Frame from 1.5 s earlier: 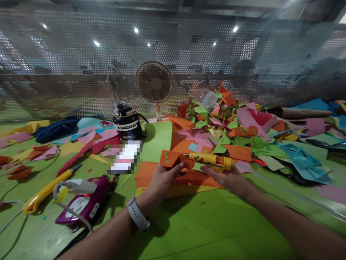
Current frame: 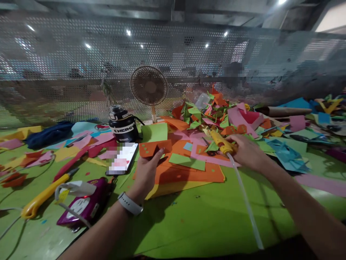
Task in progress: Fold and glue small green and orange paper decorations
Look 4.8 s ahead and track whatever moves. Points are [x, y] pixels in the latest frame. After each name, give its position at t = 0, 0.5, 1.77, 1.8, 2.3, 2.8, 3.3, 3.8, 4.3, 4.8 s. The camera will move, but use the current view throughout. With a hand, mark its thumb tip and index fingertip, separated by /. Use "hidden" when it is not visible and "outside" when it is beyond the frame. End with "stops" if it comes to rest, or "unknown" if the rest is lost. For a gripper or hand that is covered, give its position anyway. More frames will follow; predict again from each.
orange paper strip with green dots: [155, 148] [153, 148] [151, 147] [151, 147] [158, 151] [171, 159] [172, 159] [172, 160] [175, 161] [176, 161]
yellow hot glue gun: [221, 142] [236, 156] [240, 160] stops
left hand: [166, 149]/[163, 146] [163, 149]/[159, 147] [161, 148]/[158, 146] [161, 148]/[158, 146] [168, 152]/[166, 151] [182, 162]/[179, 161] [184, 163]/[182, 161] [184, 165]/[181, 162] [184, 164]/[182, 161] [184, 162]/[183, 161]
right hand: [225, 152]/[224, 145] [238, 163]/[238, 155] [186, 165]/[183, 158] [186, 167]/[183, 158] [186, 164]/[183, 158] [190, 151]/[180, 151] [186, 156]/[178, 152] [182, 164]/[176, 154] [187, 158]/[181, 153] [189, 157]/[184, 154]

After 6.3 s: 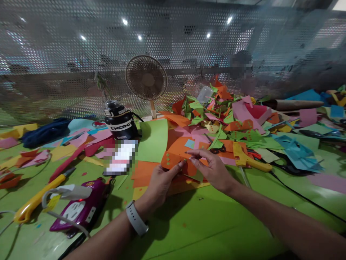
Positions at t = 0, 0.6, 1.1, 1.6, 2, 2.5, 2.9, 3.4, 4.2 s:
orange paper strip with green dots: [176, 161] [178, 163] [173, 164] [179, 156] [175, 156] [171, 155] stops
yellow hot glue gun: [246, 159] [246, 159] [246, 159] [246, 159] [246, 159] [240, 156] [247, 149] [205, 149] [203, 167]
right hand: [192, 159]/[185, 155] [188, 160]/[183, 154] [189, 162]/[184, 151] [194, 154]/[190, 145] [205, 141]/[200, 131] [251, 166]/[242, 153] [252, 157]/[249, 148] [205, 161]/[206, 159] [196, 174]/[204, 176]

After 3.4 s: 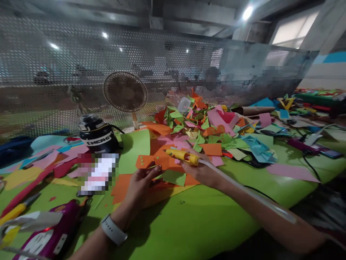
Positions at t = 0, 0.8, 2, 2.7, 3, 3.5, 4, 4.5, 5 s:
yellow hot glue gun: [183, 155] [182, 172] stops
right hand: [184, 166]/[185, 163] [177, 179]/[184, 180] [179, 178]/[186, 179] stops

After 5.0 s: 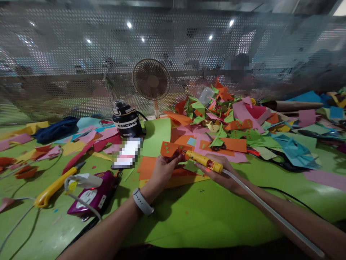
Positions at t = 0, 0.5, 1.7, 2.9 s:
orange paper strip with green dots: [176, 150] [176, 151] [167, 146] [177, 150]
yellow hot glue gun: [205, 161] [205, 161] [234, 153] [241, 161]
left hand: [186, 156]/[183, 153] [185, 157]/[183, 154] [177, 151]/[175, 151] [178, 159]/[181, 156]
right hand: [199, 167]/[208, 171] [200, 167]/[207, 171] [233, 161]/[231, 154] [251, 169]/[240, 157]

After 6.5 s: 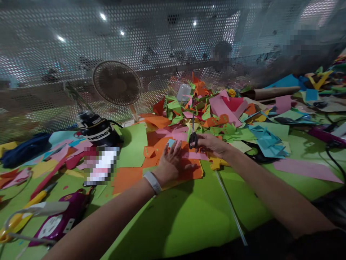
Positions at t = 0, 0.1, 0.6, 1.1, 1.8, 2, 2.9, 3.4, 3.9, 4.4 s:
black-handled scissors: [193, 134] [193, 135] [194, 133] [183, 141] [177, 163] [178, 167] [179, 170] stops
left hand: [194, 166]/[186, 148] [195, 164]/[186, 149] [175, 152]/[178, 154] [171, 164]/[171, 162] [157, 164]/[157, 163] [151, 162]/[154, 157] [155, 167]/[157, 160] stops
right hand: [192, 145]/[191, 143] [192, 146]/[191, 143] [192, 146]/[192, 141] [185, 154]/[185, 148] [175, 170]/[182, 170] [175, 175]/[185, 174] [177, 184]/[186, 175] [177, 182]/[188, 174] [176, 180]/[187, 174] [177, 179]/[188, 175]

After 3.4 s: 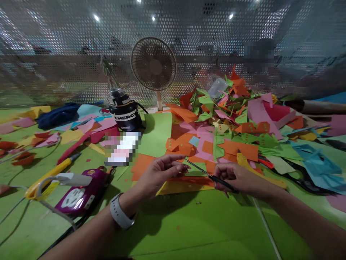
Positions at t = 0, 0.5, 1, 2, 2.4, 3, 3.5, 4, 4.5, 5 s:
tiny green paper scrap: [187, 159] [185, 159] [185, 159] [186, 161] [185, 161] [183, 165] [182, 159] [185, 164] stops
left hand: [185, 167]/[185, 158] [184, 167]/[185, 158] [185, 167]/[185, 159] [187, 166]/[185, 169] [186, 167]/[185, 169] [186, 170]/[187, 175] [184, 164]/[182, 165] [186, 167]/[185, 169] stops
right hand: [211, 191]/[219, 184] [210, 188]/[217, 183] [210, 187]/[217, 184] [209, 186]/[217, 181] [209, 188]/[217, 182] [207, 190]/[217, 185] [209, 181]/[219, 181] [207, 189]/[217, 185] stops

